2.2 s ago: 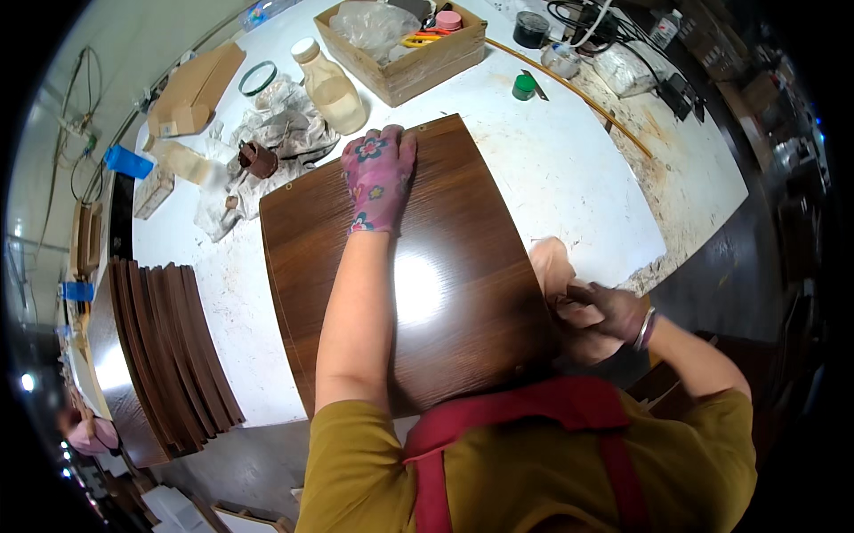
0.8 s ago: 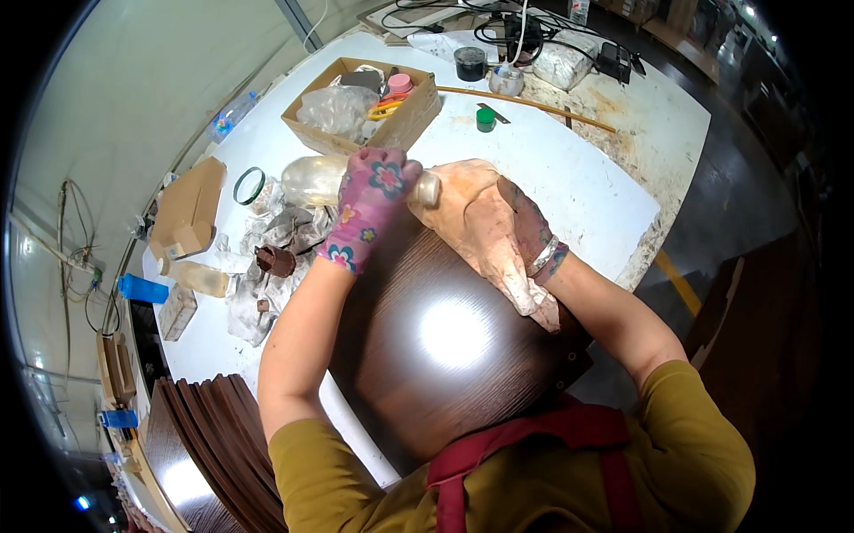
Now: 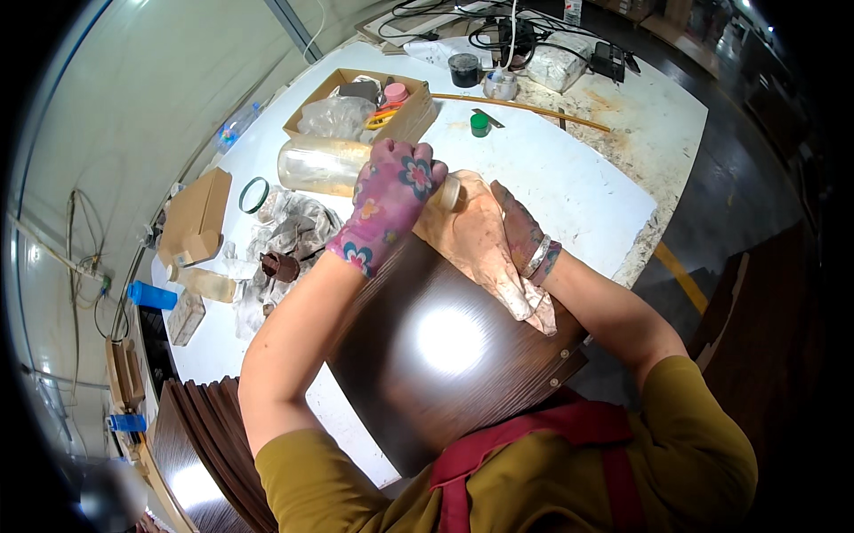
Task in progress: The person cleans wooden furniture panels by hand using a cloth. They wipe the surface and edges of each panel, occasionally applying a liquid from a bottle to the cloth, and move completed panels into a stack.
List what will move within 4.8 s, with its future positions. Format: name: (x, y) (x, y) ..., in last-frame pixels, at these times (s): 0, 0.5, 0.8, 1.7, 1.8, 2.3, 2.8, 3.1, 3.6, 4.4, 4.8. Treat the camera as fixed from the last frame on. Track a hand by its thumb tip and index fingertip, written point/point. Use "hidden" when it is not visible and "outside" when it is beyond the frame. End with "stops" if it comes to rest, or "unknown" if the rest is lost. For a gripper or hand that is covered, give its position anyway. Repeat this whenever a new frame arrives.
stained peach cloth: (480, 240) (477, 228) (562, 210) (457, 190) (434, 163) (476, 189) (453, 176) (574, 273) (479, 248) (650, 347) (587, 284)
clear bottle with white cap: (350, 171) (366, 185) (338, 190) stops
left hand: (423, 182)/(434, 171) (386, 171)/(367, 148) (344, 165)/(319, 158) (396, 228)/(378, 230) (397, 228)/(379, 227) (399, 226)/(381, 224) (393, 229)/(375, 225) (392, 224)/(372, 209) (464, 320)/(448, 285) (460, 315)/(445, 281) (465, 318)/(452, 286)
right hand: (476, 186)/(449, 188) (511, 185)/(478, 188) (599, 158)/(556, 161) (453, 204)/(434, 187) (438, 189)/(423, 175) (447, 154)/(442, 153) (458, 204)/(453, 197) (593, 307)/(579, 293) (508, 292)/(487, 269) (652, 333)/(637, 310) (576, 258)/(558, 242)

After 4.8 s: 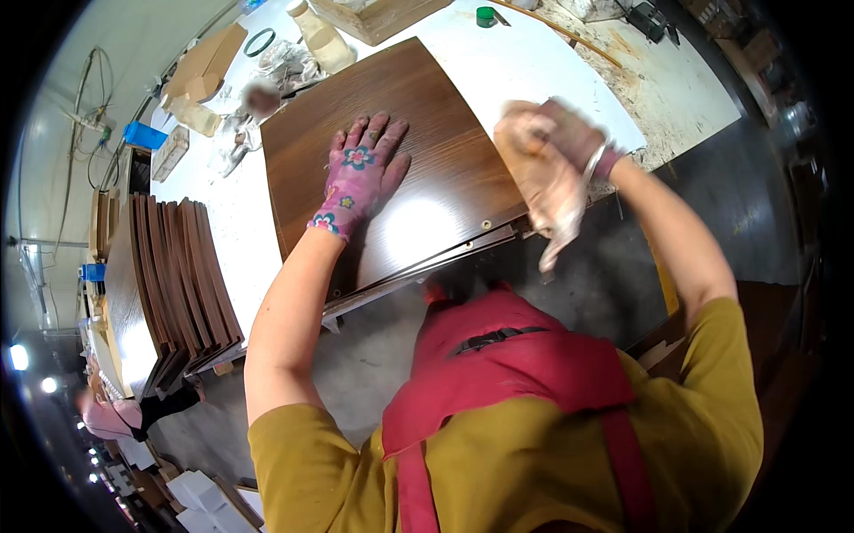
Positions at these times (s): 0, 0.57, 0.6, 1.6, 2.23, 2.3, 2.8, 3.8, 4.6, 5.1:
stained peach cloth: (540, 171) (408, 60) (408, 56) (381, 46) (357, 48) (387, 45) (319, 92) (356, 89) (390, 49) (394, 82)
left hand: (402, 159)/(399, 125) (301, 172)/(286, 151) (302, 170)/(286, 149) (290, 172)/(270, 146) (291, 172)/(279, 148) (298, 171)/(291, 146) (346, 178)/(355, 151) (353, 184)/(352, 147) (288, 135)/(271, 117) (286, 132)/(276, 119)
right hand: (534, 138)/(520, 119) (391, 99)/(396, 86) (389, 88)/(395, 74) (341, 80)/(350, 77) (324, 75)/(333, 81) (347, 56)/(353, 62) (273, 117)/(283, 117) (303, 81)/(309, 77) (377, 57)/(378, 37) (381, 104)/(378, 91)

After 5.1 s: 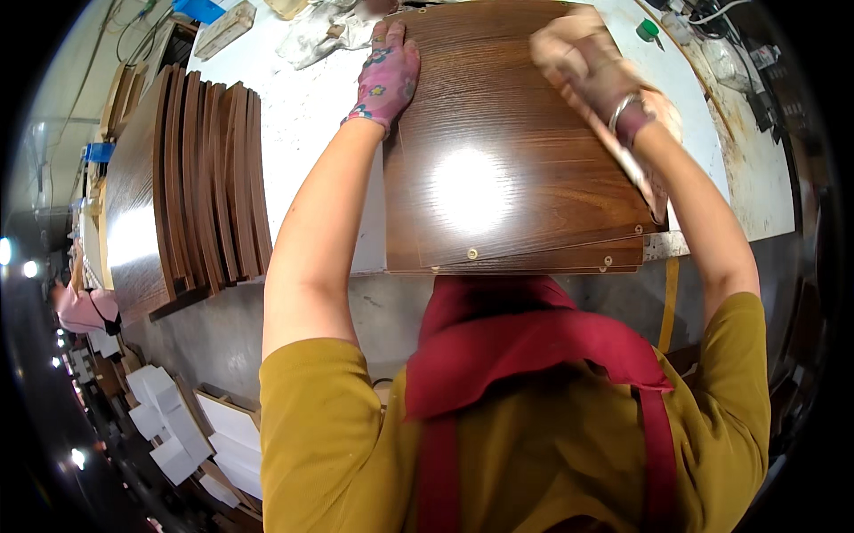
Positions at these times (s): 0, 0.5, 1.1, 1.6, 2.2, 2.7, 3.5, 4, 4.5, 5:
stained peach cloth: (571, 53) (634, 110) (613, 75) (629, 103) (673, 143) stops
stack of dark brown wooden panels: (504, 140) (504, 140) (520, 139) (514, 141) (503, 146) (505, 144) (506, 149) (569, 64) (549, 53) (520, 79)
left hand: (414, 43)/(401, 24) (403, 44)/(393, 25) (440, 74)/(388, 50) (426, 74)/(384, 48) (396, 91)/(394, 86) (402, 105)/(405, 111) (393, 126)/(378, 117) (528, 160)/(512, 103) outside (239, 5)/outside
right hand: (558, 71)/(555, 55) (629, 116)/(620, 108) (608, 81)/(604, 75) (628, 131)/(624, 108) (618, 141)/(612, 123) (618, 210)/(611, 181) (653, 230)/(633, 212) (800, 134)/(754, 62) (688, 372)/(788, 185) (679, 238)/(691, 211)

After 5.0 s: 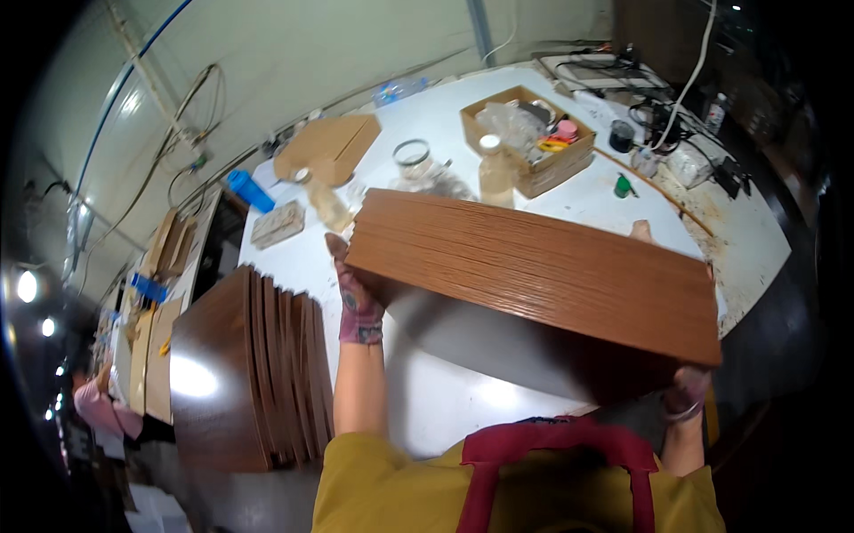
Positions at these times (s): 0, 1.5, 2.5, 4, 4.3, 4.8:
stained peach cloth: (642, 232) (676, 320) (581, 212) (550, 247) (556, 254) (565, 254)
clear bottle with white cap: (495, 173) (495, 173) (495, 173) (495, 173) (491, 186) (495, 198)
stack of dark brown wooden panels: (534, 290) (520, 333) (515, 355) (552, 421) stops
left hand: (320, 243)/(372, 217) (374, 413)/(360, 390) (405, 441)/(339, 372) (484, 171)/(488, 127) (487, 175)/(494, 147) (507, 189)/(490, 156)
right hand: (673, 366)/(682, 337) (656, 256)/(654, 243) (621, 169)/(602, 165) (572, 190)/(546, 201) (581, 198)/(553, 207) (595, 194)/(562, 204)

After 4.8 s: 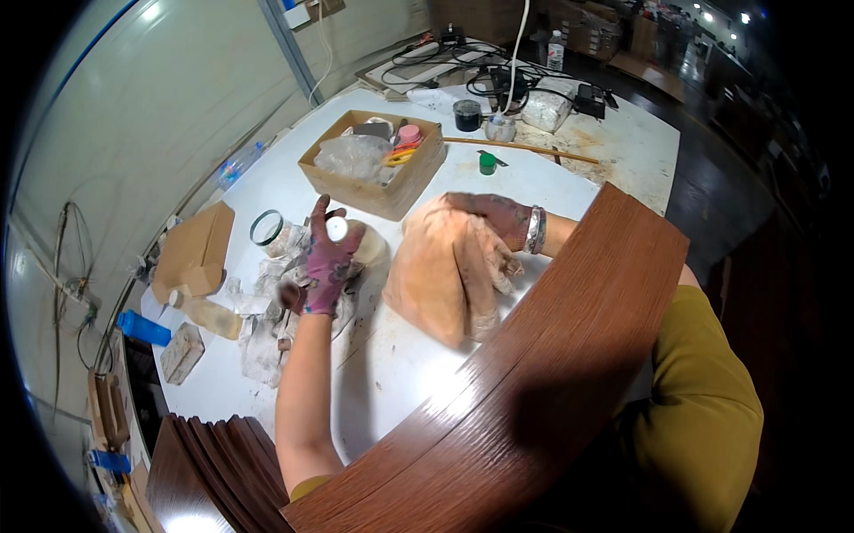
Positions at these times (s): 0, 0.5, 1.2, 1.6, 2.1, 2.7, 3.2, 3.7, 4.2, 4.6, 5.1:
stained peach cloth: (447, 269) (458, 269) (460, 314) (462, 308) (469, 301) (466, 301) (459, 304) (458, 290) (463, 274) (450, 248) (623, 322)
clear bottle with white cap: (355, 241) (346, 265) (358, 346) (342, 353) (356, 336) (359, 334) (346, 285) stops
stack of dark brown wooden panels: (534, 406) (534, 406) (534, 406) (534, 406) (534, 406) (534, 406) (534, 406) (534, 406) (534, 406) (471, 404) (477, 386)
left hand: (360, 228)/(330, 202) (370, 266)/(321, 243) (401, 328)/(377, 295) (402, 323)/(398, 307) (416, 312)/(421, 302) (418, 316)/(418, 301) (347, 263)/(319, 248) (409, 306)/(403, 294) (304, 349)/(301, 297) (418, 509)/(380, 499) (450, 491)/(317, 470)
right hand: (450, 191)/(421, 218) (454, 194)/(428, 227) (468, 271)/(449, 283) (458, 255)/(435, 279) (460, 249)/(437, 270) (463, 247)/(439, 265) (465, 241)/(441, 257) (473, 224)/(442, 238) (460, 231)/(434, 250) (439, 250)/(409, 256) (650, 352)/(612, 297)

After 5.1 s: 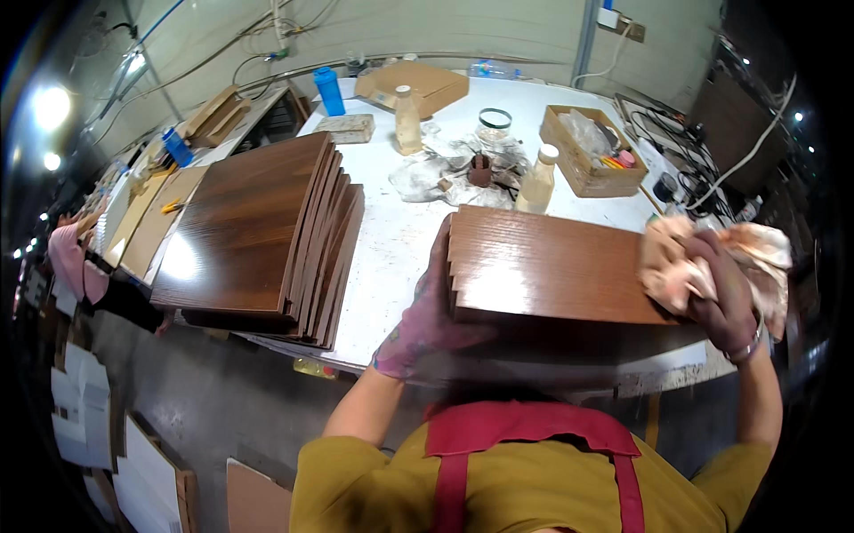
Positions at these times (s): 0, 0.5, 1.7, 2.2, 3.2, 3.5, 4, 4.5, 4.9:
stained peach cloth: (687, 264) (546, 218) (718, 242) (725, 236) (716, 246) (728, 288) (663, 186) (633, 259) (641, 219)
stack of dark brown wooden panels: (567, 286) (562, 290) (573, 284) (581, 278) (613, 285) (653, 296) (670, 301) stops
left hand: (487, 333)/(447, 225) (502, 321)/(454, 215) (486, 307)/(437, 208) (487, 296)/(435, 196) (438, 278)/(448, 166) (530, 289)/(570, 194) (579, 263)/(608, 198) (560, 256)/(592, 183) (558, 264)/(589, 186)
right hand: (689, 300)/(689, 245) (562, 248)/(538, 207) (695, 231)/(699, 222) (725, 229)/(715, 230) (714, 242)/(714, 241) (730, 256)/(728, 235) (662, 202)/(660, 188) (638, 224)/(631, 219) (643, 233)/(645, 218)

